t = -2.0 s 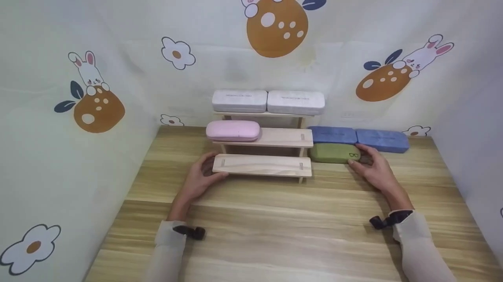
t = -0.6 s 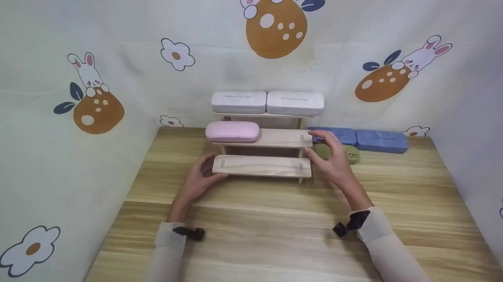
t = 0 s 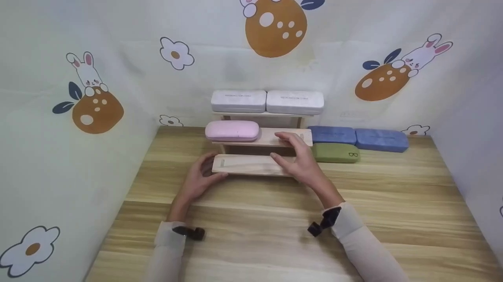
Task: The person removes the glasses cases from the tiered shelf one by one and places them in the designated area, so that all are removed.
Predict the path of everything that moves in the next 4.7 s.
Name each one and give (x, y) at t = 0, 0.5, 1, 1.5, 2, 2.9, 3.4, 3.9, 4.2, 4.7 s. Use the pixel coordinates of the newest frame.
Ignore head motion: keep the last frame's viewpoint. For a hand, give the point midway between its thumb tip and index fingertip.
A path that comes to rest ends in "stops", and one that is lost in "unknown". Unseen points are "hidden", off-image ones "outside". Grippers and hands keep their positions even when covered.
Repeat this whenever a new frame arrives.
pink glasses case: (232, 131) (232, 131) (232, 130) (232, 131) (233, 132) (253, 148) (280, 149) (307, 150) (322, 151) (349, 153)
right hand: (270, 146) (254, 139) (247, 133) (244, 132) (243, 136) (266, 150) (293, 152) (320, 152) (336, 153) (362, 156)

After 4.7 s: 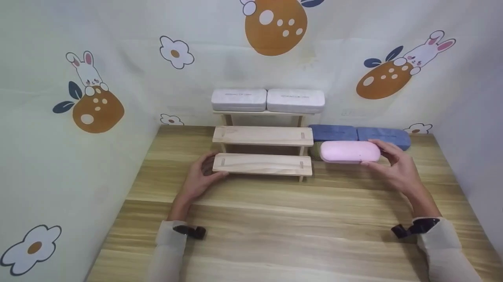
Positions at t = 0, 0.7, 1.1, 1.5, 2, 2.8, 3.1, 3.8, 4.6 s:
pink glasses case: (350, 152) (376, 152) (387, 154) stops
right hand: (364, 154) (389, 155) (401, 156) (405, 156) (405, 158) (403, 155) (403, 155) (404, 154) (385, 143)

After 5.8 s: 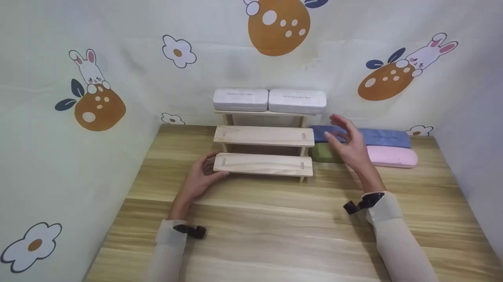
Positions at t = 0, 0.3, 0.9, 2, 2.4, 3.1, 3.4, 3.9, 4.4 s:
white glasses case: (298, 101) (298, 101) (297, 102) (299, 103) (305, 106) (313, 121) (318, 131) (330, 144) (343, 148)
right hand: (326, 127) (322, 117) (315, 106) (316, 106) (322, 111) (333, 126) (338, 135) (350, 146) (361, 152)

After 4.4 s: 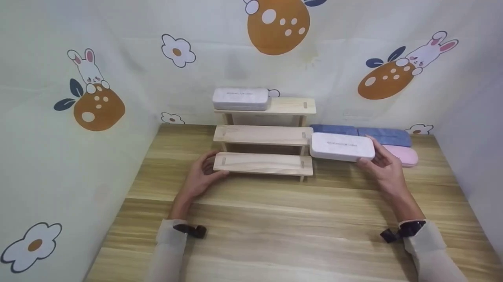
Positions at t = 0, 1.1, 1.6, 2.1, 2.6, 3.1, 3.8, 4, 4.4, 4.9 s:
white glasses case: (343, 147) (346, 161) (343, 166) stops
right hand: (361, 151) (366, 162) (361, 166) (359, 169) (355, 172) (355, 172) (361, 162) (355, 160) (331, 156) (307, 143)

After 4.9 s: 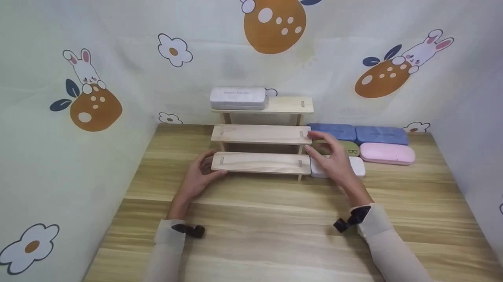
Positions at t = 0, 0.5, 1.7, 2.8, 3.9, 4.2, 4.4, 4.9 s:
white glasses case: (237, 98) (237, 98) (237, 98) (239, 103) (262, 128) (276, 138) (285, 140) (310, 143)
right hand: (305, 142) (283, 126) (254, 100) (252, 107) (280, 133) (292, 142) (302, 144) (328, 148)

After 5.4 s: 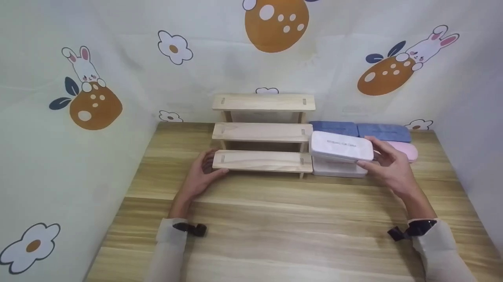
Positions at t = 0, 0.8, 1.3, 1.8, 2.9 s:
white glasses case: (342, 147) (368, 155) (385, 162) (397, 167) (396, 170)
right hand: (361, 153) (388, 160) (406, 166) (419, 171) (416, 172)

